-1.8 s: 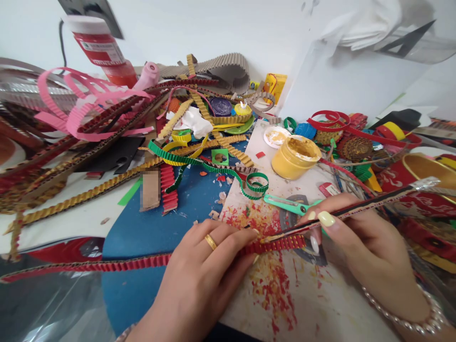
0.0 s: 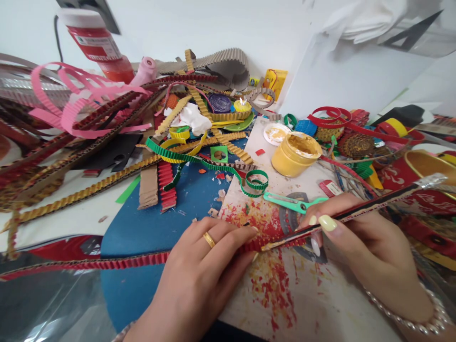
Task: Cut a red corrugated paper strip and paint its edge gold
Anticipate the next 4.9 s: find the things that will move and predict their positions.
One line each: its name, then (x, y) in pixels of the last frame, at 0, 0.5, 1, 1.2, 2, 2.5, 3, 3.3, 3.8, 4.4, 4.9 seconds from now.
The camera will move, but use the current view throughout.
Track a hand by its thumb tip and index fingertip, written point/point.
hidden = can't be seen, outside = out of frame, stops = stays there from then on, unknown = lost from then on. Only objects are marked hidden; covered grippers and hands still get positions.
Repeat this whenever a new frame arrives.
thin paintbrush: (352, 213) (355, 210) (371, 211) (364, 213) (358, 222) (357, 222) (358, 221) (361, 221) (358, 220) stops
left hand: (247, 246)/(258, 236) (248, 247)/(257, 237) (248, 247)/(256, 237) (248, 247)/(257, 237) (248, 248)/(257, 238) (248, 247)/(256, 237) (248, 247)/(257, 237) (249, 246)/(258, 236) (247, 247)/(243, 214) stops
right hand: (317, 219)/(310, 226) (330, 215)/(317, 218) (373, 196)/(352, 217) (349, 204)/(340, 216) (338, 220)/(328, 223) (335, 220)/(325, 223) (331, 221)/(325, 224) (333, 221)/(325, 223) (333, 220)/(317, 221) (328, 220)/(310, 221) (330, 223)/(316, 223)

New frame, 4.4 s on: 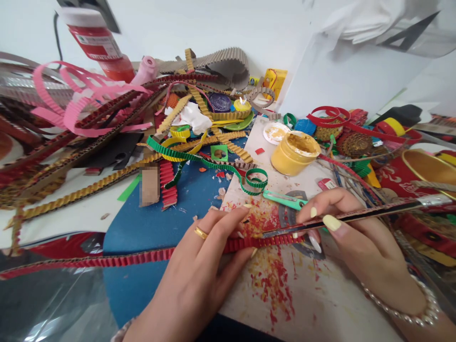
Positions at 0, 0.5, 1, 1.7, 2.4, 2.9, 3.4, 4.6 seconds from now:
thin paintbrush: (353, 217) (354, 218) (353, 219) (353, 221) (401, 207) (412, 211) (365, 223) (346, 244)
long red corrugated paper strip: (160, 256) (161, 255) (161, 255) (161, 255) (159, 257) (151, 261) (138, 269) (157, 277)
left hand: (247, 246)/(244, 213) (248, 245)/(242, 210) (251, 248)/(242, 211) (250, 246)/(246, 215) (243, 248)/(245, 219) (241, 244)/(238, 228) (241, 251)/(232, 225) (260, 258)/(255, 216)
right hand: (326, 216)/(308, 218) (328, 219)/(314, 220) (327, 220)/(313, 223) (326, 224)/(315, 229) (386, 199)/(371, 186) (372, 202)/(347, 178) (309, 284)/(315, 202) (292, 250)/(300, 228)

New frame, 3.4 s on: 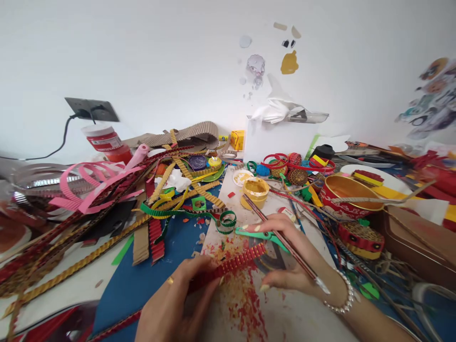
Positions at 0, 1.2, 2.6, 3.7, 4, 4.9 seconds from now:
thin paintbrush: (284, 241) (285, 259) (285, 253) (324, 211) (326, 211) (293, 227)
long red corrugated paper strip: (139, 314) (154, 314) (142, 313) (150, 309) stops
left hand: (218, 285)/(210, 265) (231, 287)/(224, 252) (220, 284)/(213, 256) (224, 279)/(220, 256) (222, 277)/(216, 250) (219, 276)/(213, 239)
right hand: (259, 295)/(256, 233) (255, 275)/(254, 255) (256, 273)/(258, 241) (330, 210)/(311, 196) (327, 205)/(308, 199) (279, 230)/(273, 229)

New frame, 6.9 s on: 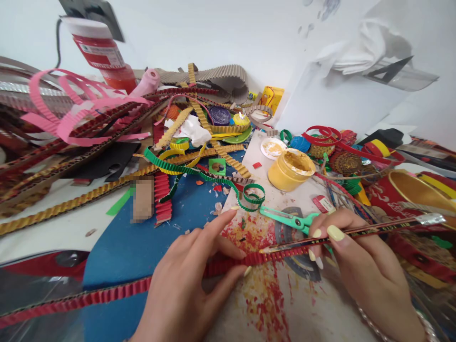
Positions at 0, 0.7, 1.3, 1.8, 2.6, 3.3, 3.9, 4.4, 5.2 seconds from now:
thin paintbrush: (351, 234) (351, 236) (354, 236) (353, 236) (353, 238) (356, 238) (356, 240) (356, 248) (354, 250)
right hand: (330, 229)/(317, 243) (330, 231)/(319, 247) (330, 234)/(320, 247) (332, 234)/(320, 247) (333, 234)/(322, 251) (348, 229)/(336, 238) (354, 233)/(343, 239) (330, 230)/(330, 231) (329, 234)/(327, 235)

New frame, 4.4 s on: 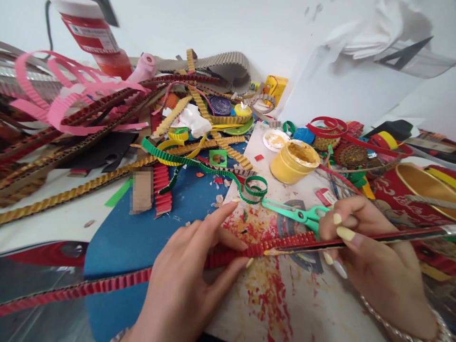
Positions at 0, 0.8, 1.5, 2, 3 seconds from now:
thin paintbrush: (362, 240) (361, 242) (360, 244) (359, 246) (357, 253)
right hand: (335, 223)/(335, 223) (334, 227)/(332, 227) (337, 228)/(339, 228) (336, 228)/(334, 228) (345, 240)/(338, 232)

